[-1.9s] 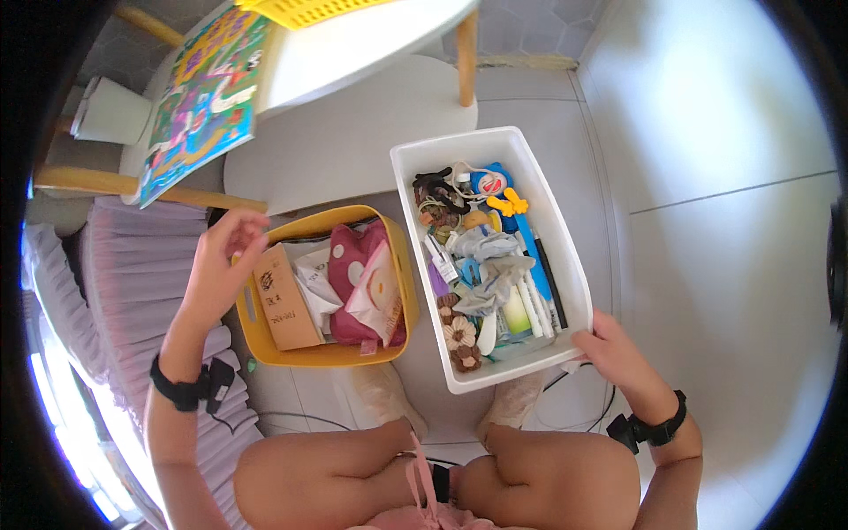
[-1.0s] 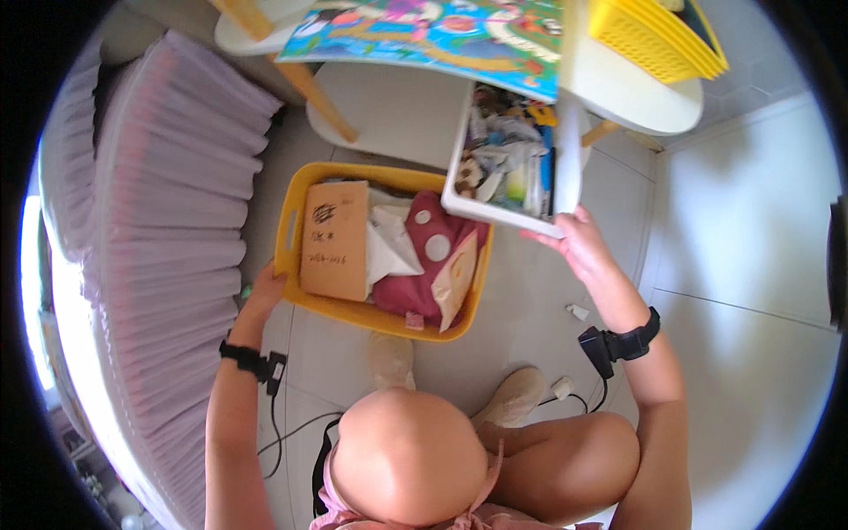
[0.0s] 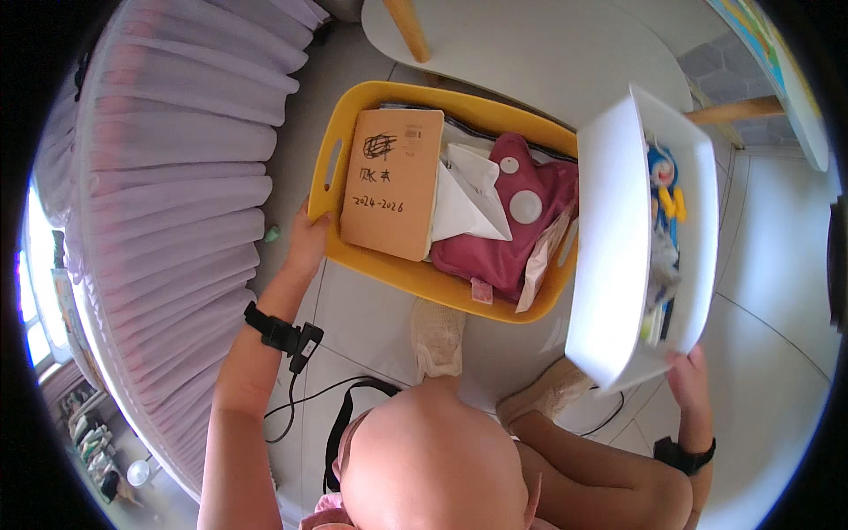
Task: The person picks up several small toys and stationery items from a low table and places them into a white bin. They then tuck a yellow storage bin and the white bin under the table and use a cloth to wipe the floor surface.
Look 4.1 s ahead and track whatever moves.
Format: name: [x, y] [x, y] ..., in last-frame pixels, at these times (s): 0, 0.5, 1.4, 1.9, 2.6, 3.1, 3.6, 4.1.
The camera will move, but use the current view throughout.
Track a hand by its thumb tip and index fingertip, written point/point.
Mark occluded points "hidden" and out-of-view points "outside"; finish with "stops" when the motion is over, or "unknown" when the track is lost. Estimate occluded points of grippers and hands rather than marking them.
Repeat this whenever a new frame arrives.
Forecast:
white plastic bin: [645, 238] [737, 293] [786, 288] [796, 290] stops
yellow storage bin: [448, 199] [455, 199] [570, 239] [638, 267] stops
brown notebook: [391, 183] [391, 183] [391, 183] [512, 208] [526, 204] [543, 206] [477, 177] [436, 185]
white printed plastic bag: [468, 196] [468, 196] [468, 196] [468, 196] [468, 196] [616, 246] [619, 223] [598, 234]
left hand: [328, 213]/[329, 195] [341, 216]/[345, 205] [492, 263]/[484, 257] [608, 304]/[627, 251] [582, 286]/[591, 245] [612, 293]/[612, 236] [545, 280]/[563, 219] [523, 278]/[517, 217]
right hand: [671, 352]/[672, 335] [717, 393]/[719, 381] [769, 352]/[769, 343] [787, 372]/[790, 361] [723, 299]/[732, 282] [689, 313]/[704, 268] [669, 291]/[674, 284] [557, 299]/[554, 289]

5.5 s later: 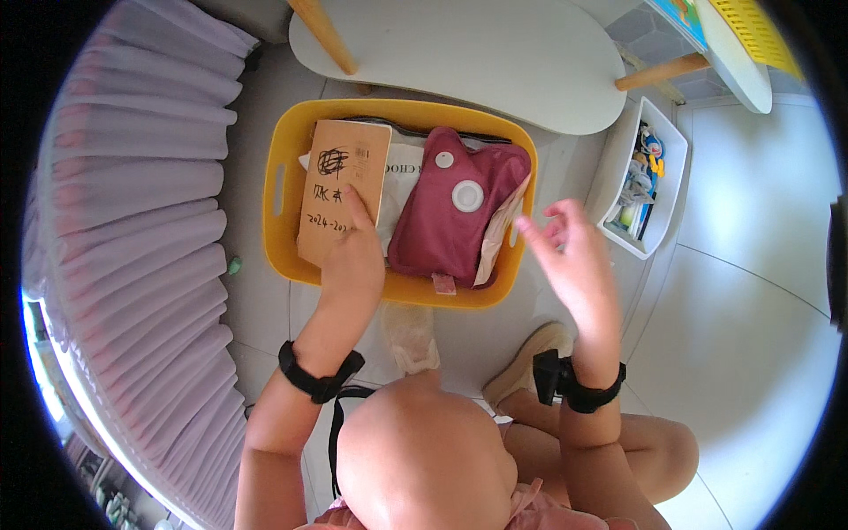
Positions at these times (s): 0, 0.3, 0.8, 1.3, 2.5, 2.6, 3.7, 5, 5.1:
white plastic bin: [639, 179] [639, 179] [639, 179] [639, 179] [639, 179] [639, 179] [639, 179] [609, 164] [623, 167]
yellow storage bin: [399, 203] [399, 203] [399, 203] [398, 199] [476, 79] [475, 75] [384, 76] [346, 0] [346, 0]
beige and pink pouch: [501, 232] [498, 230] [334, 188] outside stops
left hand: [364, 244]/[344, 194] [377, 219]/[344, 182] [260, 248]/[248, 229] [289, 275]/[290, 246] [347, 59]/[334, 30] [347, 61]/[333, 30] [271, 62]/[233, 29] outside [428, 24]/outside
right hand: [519, 222]/[549, 219] [488, 243]/[508, 236] [412, 197]/[429, 169] [509, 234]/[512, 231] [634, 72]/[640, 67] [631, 69]/[637, 64] [516, 32]/[521, 13] [628, 244]/[623, 243] [634, 257]/[628, 258]

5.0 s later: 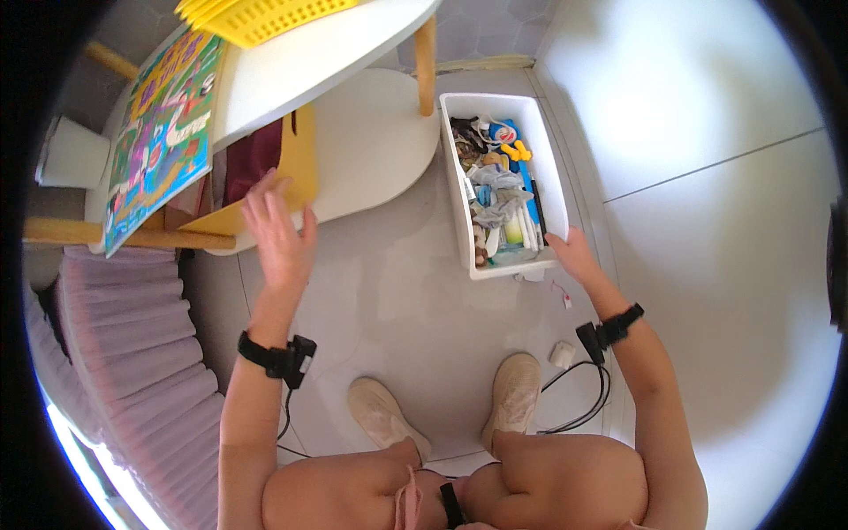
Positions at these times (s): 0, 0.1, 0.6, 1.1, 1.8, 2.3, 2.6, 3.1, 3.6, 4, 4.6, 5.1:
white plastic bin: [501, 185] [508, 183] [446, 210] [415, 192] [409, 218] [405, 226] stops
crumpled white wipe: [562, 354] [562, 354] [562, 354] [562, 354] [562, 354] [503, 398] [544, 229] [495, 248] [437, 270] [381, 304] [319, 288] [309, 295]
left hand: [300, 199]/[282, 181] [307, 219]/[283, 185] [337, 288]/[305, 230] [375, 354]/[361, 308] [395, 299]/[409, 283] [328, 322]/[342, 309] [246, 383]/[243, 365] [277, 393]/[264, 373] [280, 392]/[272, 372] [274, 397]/[268, 378] [272, 438]/[267, 420] [270, 433]/[266, 416]
right hand: [547, 235]/[547, 235] [552, 244]/[552, 246] [522, 266]/[526, 265] [472, 251]/[476, 248] [566, 409]/[578, 400] [513, 396]/[526, 381] [544, 232]/[554, 220] [490, 263]/[489, 255] [451, 260]/[449, 253] [417, 298]/[406, 289] [339, 272]/[339, 268] [331, 250]/[336, 247]

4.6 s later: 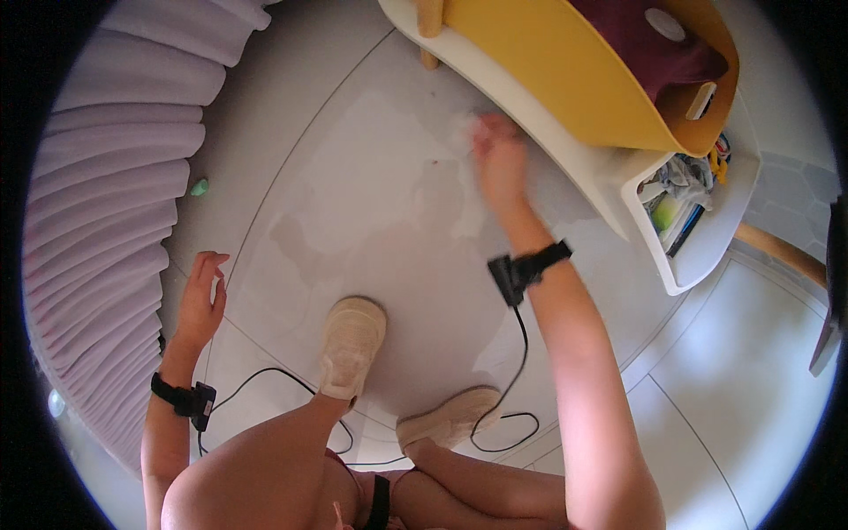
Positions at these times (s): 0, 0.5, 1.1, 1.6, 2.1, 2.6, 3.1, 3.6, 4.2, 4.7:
crumpled white wipe: [465, 132] [450, 130] [430, 126] [408, 129] [404, 123] [376, 113] [332, 241] [274, 169] [430, 297] [549, 367]
small green toy: [199, 187] [199, 187] [199, 187] [199, 187] [199, 187] [199, 187] [199, 187] [199, 187] [199, 187] [186, 226]
left hand: [216, 287]/[226, 258] [217, 276]/[226, 249] [237, 291]/[245, 269] [247, 291]/[255, 271] [241, 300]/[246, 281] [235, 309]/[237, 294] [246, 322]/[245, 302] [237, 318]/[223, 285] [235, 295]/[230, 262] [203, 228]/[197, 209]
right hand: [480, 133]/[483, 128] [493, 103]/[498, 104] [452, 122]/[447, 112] [430, 129]/[430, 120] [433, 130]/[428, 118] [404, 114]/[399, 104] [394, 249]/[387, 244] [309, 155]/[306, 153] [475, 287]/[461, 280] [561, 336]/[554, 328]

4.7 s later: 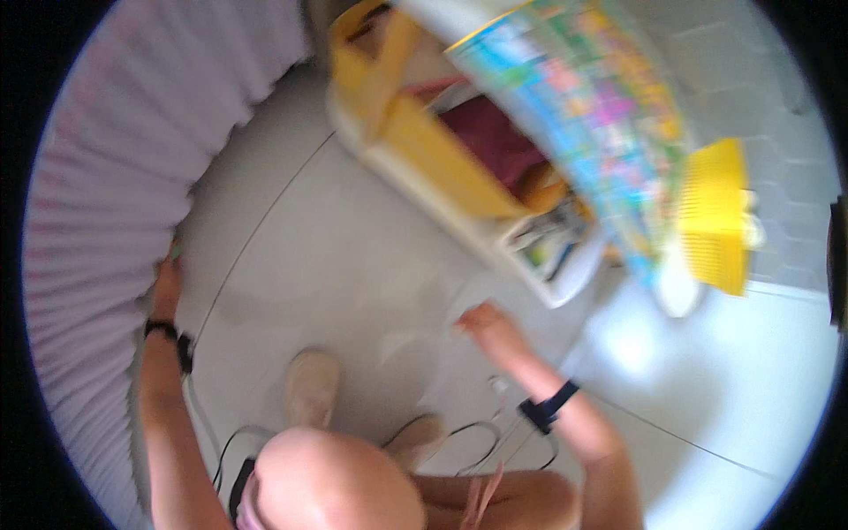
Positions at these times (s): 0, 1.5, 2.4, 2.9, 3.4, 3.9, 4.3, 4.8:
crumpled white wipe: [461, 326] [526, 398] [404, 347] [405, 428] [418, 345] [441, 329] [399, 367] [383, 418]
small green toy: [174, 249] [697, 218] stops
left hand: [180, 258]/[176, 240] [589, 499]/[611, 491] [340, 453]/[376, 445] [285, 364]/[307, 336] [317, 379]/[328, 331] [211, 341]/[196, 319] [209, 342]/[192, 322] [212, 341]/[199, 319]
right hand: [471, 328]/[465, 325] [530, 397]/[534, 391] [418, 351]/[414, 348] [411, 428]/[404, 425] [426, 350]/[422, 345] [438, 340]/[437, 338] [410, 366]/[406, 361] [393, 420]/[388, 417]

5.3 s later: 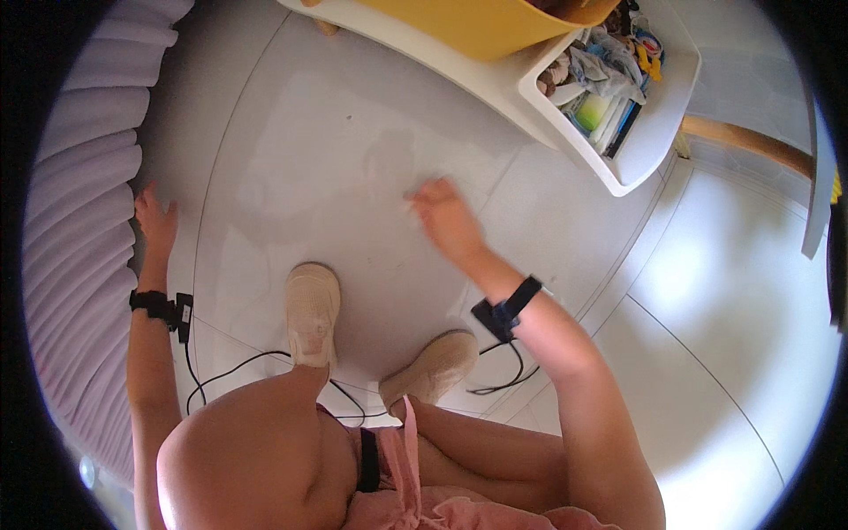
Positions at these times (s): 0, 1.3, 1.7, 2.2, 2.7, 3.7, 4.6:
crumpled white wipe: [412, 207] [363, 209] [343, 65] [363, 53] [377, 61] [297, 117] [209, 222]
left hand: [168, 202]/[152, 182] [123, 345]/[119, 322] [151, 327]/[150, 313] [140, 315]/[140, 303] [153, 320]/[151, 311] [168, 347]/[164, 334] [158, 303]/[153, 288]
right hand: [420, 211]/[411, 204] [371, 210]/[370, 206] [346, 70]/[346, 63] [365, 55]/[367, 51] [390, 55]/[395, 50] [288, 146]/[288, 138] [217, 223]/[214, 220]

